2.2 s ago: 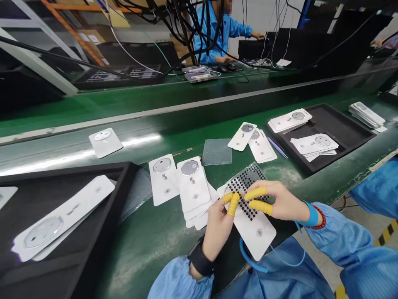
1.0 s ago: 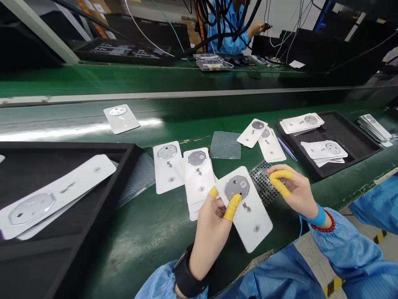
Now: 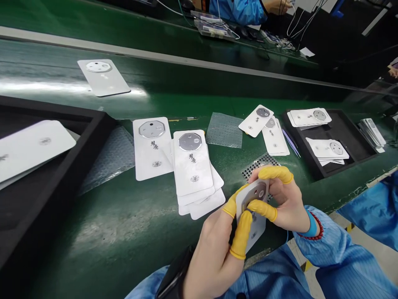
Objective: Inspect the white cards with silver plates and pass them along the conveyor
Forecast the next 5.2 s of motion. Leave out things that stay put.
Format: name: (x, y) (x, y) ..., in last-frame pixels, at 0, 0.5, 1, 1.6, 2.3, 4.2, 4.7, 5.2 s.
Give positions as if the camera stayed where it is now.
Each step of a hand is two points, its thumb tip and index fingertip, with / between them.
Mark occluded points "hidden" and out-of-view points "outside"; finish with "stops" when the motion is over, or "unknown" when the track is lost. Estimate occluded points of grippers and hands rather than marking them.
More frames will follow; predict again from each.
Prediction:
clear sheet of black dot stickers: (260, 169) (260, 169) (260, 169) (260, 169) (260, 169) (260, 169) (260, 169) (274, 174)
white card with silver plate: (252, 212) (258, 221) (256, 222) (258, 232) (258, 226) (332, 155) (330, 149) (330, 149)
white card with silver plate: (104, 77) (104, 77) (104, 77) (104, 77) (104, 77) (104, 77) (176, 70) (201, 68)
left hand: (245, 221)/(256, 192) (249, 228)/(270, 204) (249, 221)/(261, 212) (248, 220)/(263, 196) (247, 223)/(254, 234) unknown
right hand: (253, 206)/(258, 179) (254, 211)/(256, 186) (253, 207)/(253, 186) (252, 210)/(248, 179) (250, 210)/(250, 187) (341, 152)/(342, 148) (332, 147)/(338, 140) (267, 197)/(261, 188)

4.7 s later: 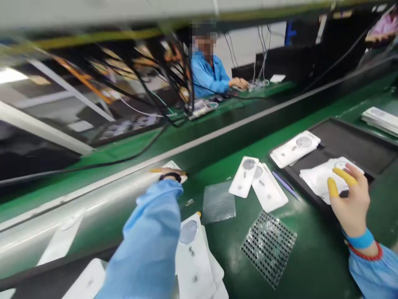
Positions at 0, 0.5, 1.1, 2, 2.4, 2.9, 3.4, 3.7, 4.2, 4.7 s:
clear sheet of black dot stickers: (269, 248) (269, 248) (291, 297) (261, 251) (282, 267) (273, 283) stops
white card with silver plate: (169, 183) (181, 172) (272, 291) (250, 267) (243, 273) outside outside outside outside outside
right hand: (332, 183)/(335, 171) (281, 275)/(271, 261) outside/(303, 298) (269, 274)/(265, 268) (297, 268)/(292, 267) (256, 292)/outside outside outside outside/(276, 283) outside/(261, 262)

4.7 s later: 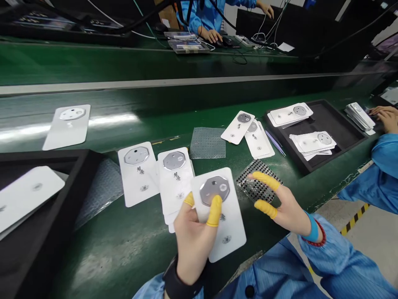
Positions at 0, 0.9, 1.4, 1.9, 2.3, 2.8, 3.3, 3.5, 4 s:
clear sheet of black dot stickers: (258, 182) (253, 183) (251, 184) (251, 180) (251, 182) (244, 192) (252, 186) stops
white card with silver plate: (218, 213) (244, 217) (244, 217) (244, 217) (244, 217) (224, 213) (234, 211) (238, 215) (236, 219)
left hand: (224, 193)/(211, 186) (248, 203)/(248, 202) (244, 197)/(250, 205) (246, 200)/(248, 202) (242, 197)/(246, 197) (230, 199)/(226, 188) (234, 208)/(226, 186) (237, 217)/(238, 212) (234, 229)/(238, 219)
right hand: (252, 205)/(249, 180) (245, 199)/(242, 197) (255, 198)/(248, 196) (249, 196)/(245, 198) (248, 197)/(245, 200) (250, 190)/(250, 195) (247, 191)/(247, 193) (231, 199)/(228, 201) (227, 207)/(246, 185)

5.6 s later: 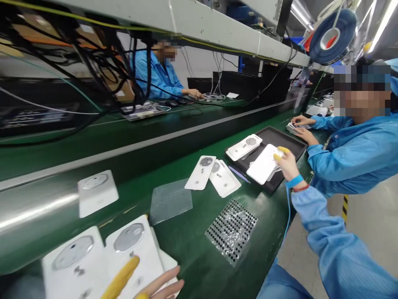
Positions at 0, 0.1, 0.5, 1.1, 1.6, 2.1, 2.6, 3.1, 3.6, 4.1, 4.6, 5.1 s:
clear sheet of black dot stickers: (231, 231) (231, 231) (231, 231) (231, 221) (226, 235) (213, 242) (218, 243) (237, 236) (230, 231) (230, 231) (230, 231) (238, 226)
white card with silver plate: (98, 193) (98, 193) (115, 188) (137, 182) (201, 241) (201, 241) (201, 241) (190, 242) (202, 247) (210, 246) (206, 269) (202, 283)
right hand: (272, 156)/(276, 151) (277, 154)/(281, 148) (259, 179)/(257, 171) (246, 229)/(235, 225) (242, 241)/(230, 234) (218, 246)/(210, 250) (219, 251)/(217, 254) (237, 221)/(234, 223) (219, 230)/(214, 230) (217, 236)/(223, 201) (202, 253)/(205, 223) (245, 234)/(235, 230)

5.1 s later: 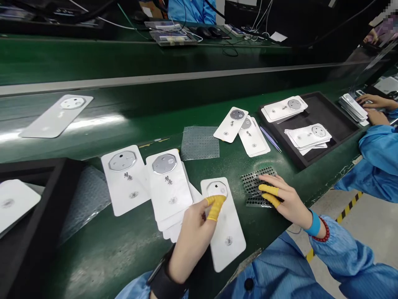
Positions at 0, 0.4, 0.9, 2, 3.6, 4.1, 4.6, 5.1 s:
clear sheet of black dot stickers: (259, 188) (242, 199) (242, 202) (260, 193) (260, 193) (256, 194) (242, 197) (236, 199)
white card with silver plate: (223, 223) (241, 218) (241, 218) (234, 214) (305, 137) stops
left hand: (222, 204)/(227, 204) (247, 209)/(247, 211) (241, 209)/(241, 223) (228, 224)/(229, 199) (217, 203)/(207, 182) (230, 205)/(227, 196) (242, 206)/(240, 206) (238, 208)/(240, 214)
right hand: (265, 197)/(257, 190) (250, 209)/(242, 204) (241, 211)/(237, 213) (235, 204)/(234, 205) (317, 123)/(328, 121) (261, 190)/(257, 176) (248, 209)/(241, 206) (240, 208)/(232, 209)

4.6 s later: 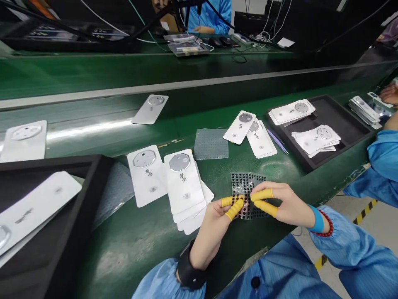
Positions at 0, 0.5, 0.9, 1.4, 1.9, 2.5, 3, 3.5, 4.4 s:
clear sheet of black dot stickers: (249, 195) (244, 196) (251, 194) (252, 186) (253, 192) (254, 192) (260, 192) (259, 188) (259, 188)
white card with silver plate: (150, 109) (150, 109) (150, 109) (150, 109) (150, 109) (150, 109) (182, 102) (182, 106) (241, 193)
left hand: (250, 202)/(248, 203) (246, 205)/(248, 211) (248, 202)/(250, 213) (256, 216)/(253, 210) (246, 199)/(240, 218) (246, 196)/(243, 210) (194, 99)/(186, 93) (191, 85)/(188, 87) (244, 199)/(243, 193)
right hand: (256, 206)/(249, 202) (248, 205)/(241, 205) (260, 204)/(244, 206) unknown

